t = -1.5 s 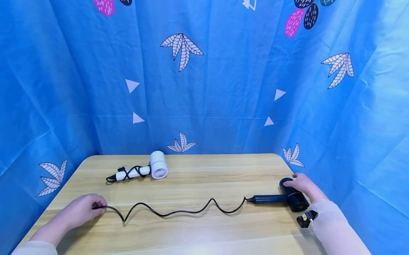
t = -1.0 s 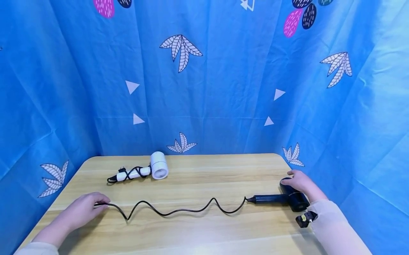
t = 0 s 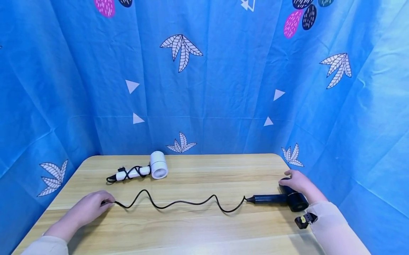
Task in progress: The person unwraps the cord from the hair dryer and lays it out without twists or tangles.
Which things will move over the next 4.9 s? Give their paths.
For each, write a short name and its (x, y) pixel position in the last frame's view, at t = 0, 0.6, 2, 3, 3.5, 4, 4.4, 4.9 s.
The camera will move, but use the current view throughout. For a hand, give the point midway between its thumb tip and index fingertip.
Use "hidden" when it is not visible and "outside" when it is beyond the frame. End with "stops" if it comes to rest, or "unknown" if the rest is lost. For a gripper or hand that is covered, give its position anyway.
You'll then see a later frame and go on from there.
left hand: (110, 206) (108, 206) (115, 191) (121, 177) (125, 172) (125, 165) (127, 161) (129, 163)
right hand: (281, 178) (281, 178) (268, 173) (248, 167) (238, 163) (228, 159) (219, 156) (205, 157)

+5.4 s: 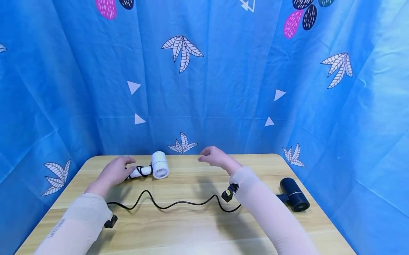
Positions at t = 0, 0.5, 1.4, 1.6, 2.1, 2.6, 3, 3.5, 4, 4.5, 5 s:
white hair dryer with black cord: (148, 171) (148, 171) (149, 170) (149, 170) (149, 171) (152, 172) (156, 174) (158, 176) (160, 177) (162, 178) (164, 179)
left hand: (131, 165) (131, 169) (130, 173) (131, 174) (130, 176) (134, 179) (136, 180) (139, 181) (141, 182) (142, 182) (145, 183)
right hand: (196, 158) (188, 161) (179, 163) (176, 165) (171, 167) (169, 170) (168, 173) (168, 177) stops

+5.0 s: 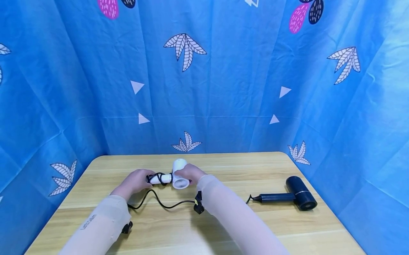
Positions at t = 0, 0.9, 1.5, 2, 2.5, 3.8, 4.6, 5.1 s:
white hair dryer with black cord: (169, 178) (172, 180) (174, 180) (175, 179) (178, 175) (188, 167) (193, 166) (195, 165)
left hand: (150, 182) (152, 184) (154, 185) (156, 184) (159, 179) (167, 169) (169, 167) (171, 166)
right hand: (175, 175) (177, 175) (178, 176) (181, 175) (184, 170) (195, 162) (200, 160) (202, 160)

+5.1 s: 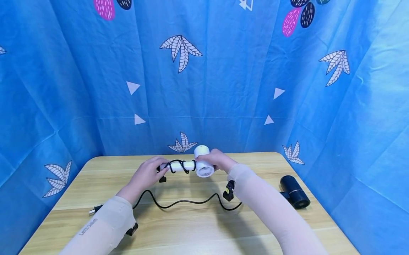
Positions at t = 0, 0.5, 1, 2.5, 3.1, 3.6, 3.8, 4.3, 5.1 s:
white hair dryer with black cord: (191, 165) (193, 166) (195, 168) (197, 168) (199, 170) (200, 170) (201, 171) (202, 170) (204, 167)
right hand: (198, 160) (200, 160) (202, 162) (205, 162) (205, 162) (206, 163) (207, 164) (209, 163) (211, 161)

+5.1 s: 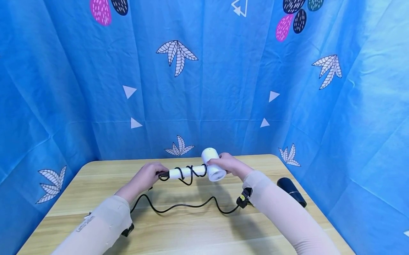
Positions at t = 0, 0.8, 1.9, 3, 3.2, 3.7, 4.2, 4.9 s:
white hair dryer with black cord: (201, 170) (205, 166) (208, 166) (210, 170) (211, 170) stops
left hand: (163, 174) (164, 179) (164, 175) (163, 167) (164, 165) (164, 162) (164, 161) (167, 165)
right hand: (208, 164) (211, 161) (214, 162) (216, 164) (216, 165) (218, 165) stops

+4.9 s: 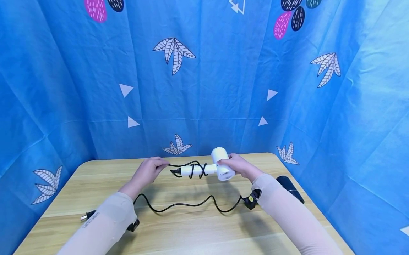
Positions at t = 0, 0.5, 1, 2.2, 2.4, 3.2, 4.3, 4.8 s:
white hair dryer with black cord: (212, 169) (212, 167) (214, 165) (216, 162) (216, 162) (216, 165) (216, 170) (218, 171)
left hand: (165, 165) (168, 170) (168, 174) (171, 178) (172, 178) (173, 170) (175, 160) (175, 153)

